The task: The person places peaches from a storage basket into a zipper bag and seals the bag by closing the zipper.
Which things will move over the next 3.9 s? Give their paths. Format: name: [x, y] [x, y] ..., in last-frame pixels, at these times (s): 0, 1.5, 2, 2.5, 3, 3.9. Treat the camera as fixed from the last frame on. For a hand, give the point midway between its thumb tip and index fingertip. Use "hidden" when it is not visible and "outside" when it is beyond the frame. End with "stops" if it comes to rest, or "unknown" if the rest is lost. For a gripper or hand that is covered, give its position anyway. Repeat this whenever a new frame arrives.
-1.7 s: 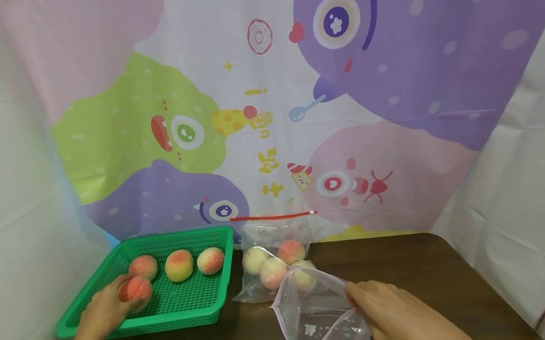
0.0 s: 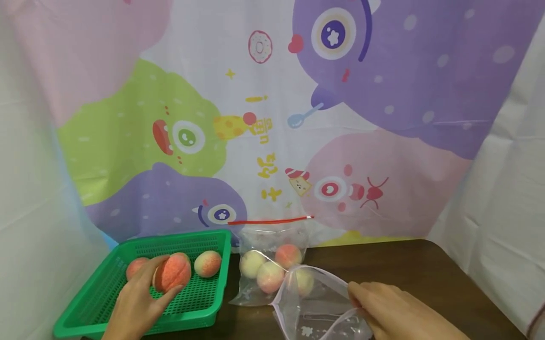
orange-red peach: [173, 273] [211, 295] [224, 306] [245, 312] [261, 311] [266, 312]
clear bag with lilac zipper: [319, 307] [316, 308] [314, 308] [313, 308] [315, 309] [308, 311]
left hand: [180, 266] [214, 286] [232, 299] [250, 307] [269, 307] [274, 309]
right hand: [349, 304] [348, 305] [341, 310] [338, 312] [335, 313] [331, 325]

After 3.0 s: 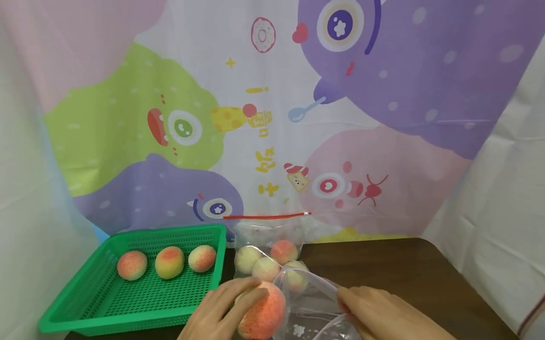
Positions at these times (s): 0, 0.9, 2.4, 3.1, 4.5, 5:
orange-red peach: [260, 311] [264, 312] [275, 332] [278, 336] [305, 321] [305, 321]
clear bag with lilac zipper: [313, 308] [306, 310] [305, 317] stops
left hand: [268, 307] [273, 309] [287, 328] [282, 322] [285, 330] [279, 321]
right hand: [334, 312] [329, 324] [330, 320] [326, 320] [336, 315] [334, 311]

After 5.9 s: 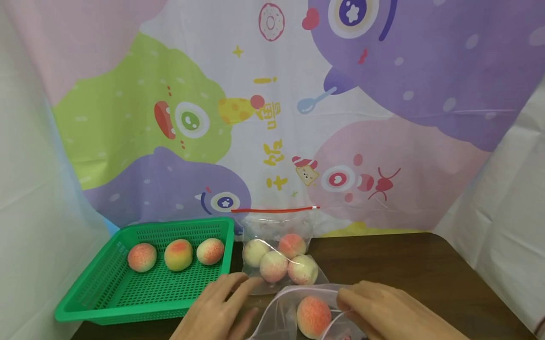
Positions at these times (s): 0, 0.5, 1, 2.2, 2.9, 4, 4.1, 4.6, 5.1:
clear bag with lilac zipper: [311, 316] [310, 316] [311, 316] [319, 314] stops
left hand: [259, 286] [250, 275] [239, 272] [229, 258] [218, 256] [219, 244] [219, 243] [220, 243] [220, 249]
right hand: [345, 312] [345, 310] [345, 309] [349, 306] [350, 311] [356, 312] stops

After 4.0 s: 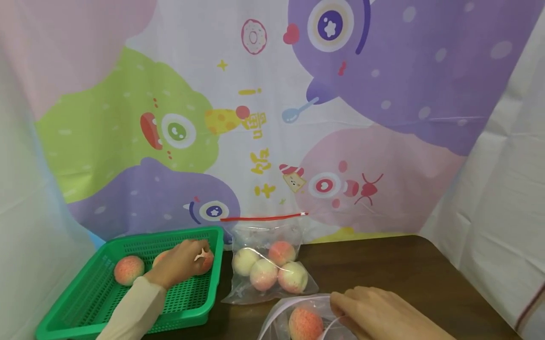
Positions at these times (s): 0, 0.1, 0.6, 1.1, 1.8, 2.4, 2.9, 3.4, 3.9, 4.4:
left hand: [208, 253] [208, 252] [209, 252] [209, 258] [210, 262] [208, 258] [208, 259] [206, 259] [207, 262] [205, 265]

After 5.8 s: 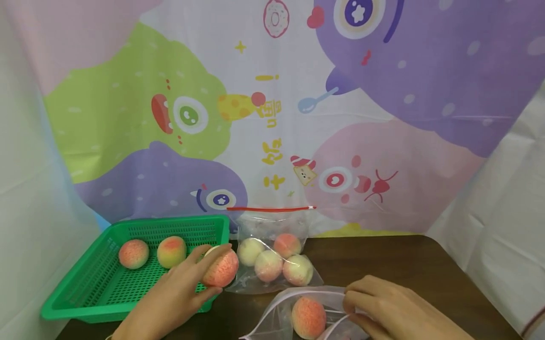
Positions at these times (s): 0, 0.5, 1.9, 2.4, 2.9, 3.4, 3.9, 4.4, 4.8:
cream and pink peach: [220, 266] [228, 276] [254, 299] [265, 309] [282, 320] [285, 325] [285, 321] [273, 307] [272, 311]
clear bag with lilac zipper: [310, 316] [310, 317] [320, 310] [321, 311] [319, 312] [317, 313] [316, 313] [311, 310] [309, 311]
left hand: [228, 264] [238, 274] [266, 300] [280, 311] [293, 323] [298, 323] [299, 322] [291, 311] [289, 313]
right hand: [342, 310] [341, 307] [342, 295] [340, 297] unknown

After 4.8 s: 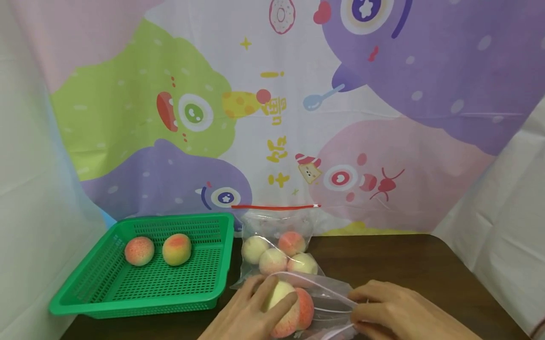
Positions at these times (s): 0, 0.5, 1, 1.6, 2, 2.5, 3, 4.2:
orange-red peach: [297, 309] [297, 309] [297, 309] [297, 309] [297, 309] [276, 317] [285, 326] outside
cream and pink peach: [278, 309] [291, 330] [294, 333] [284, 332] [284, 332] [281, 334] [281, 337] [285, 332]
left hand: [295, 311] [289, 326] [293, 317] [293, 306] [287, 299] [273, 291] [268, 290] [272, 276]
right hand: [344, 320] [345, 315] [346, 313] [355, 333] [338, 327] [338, 319] [339, 313] [336, 291]

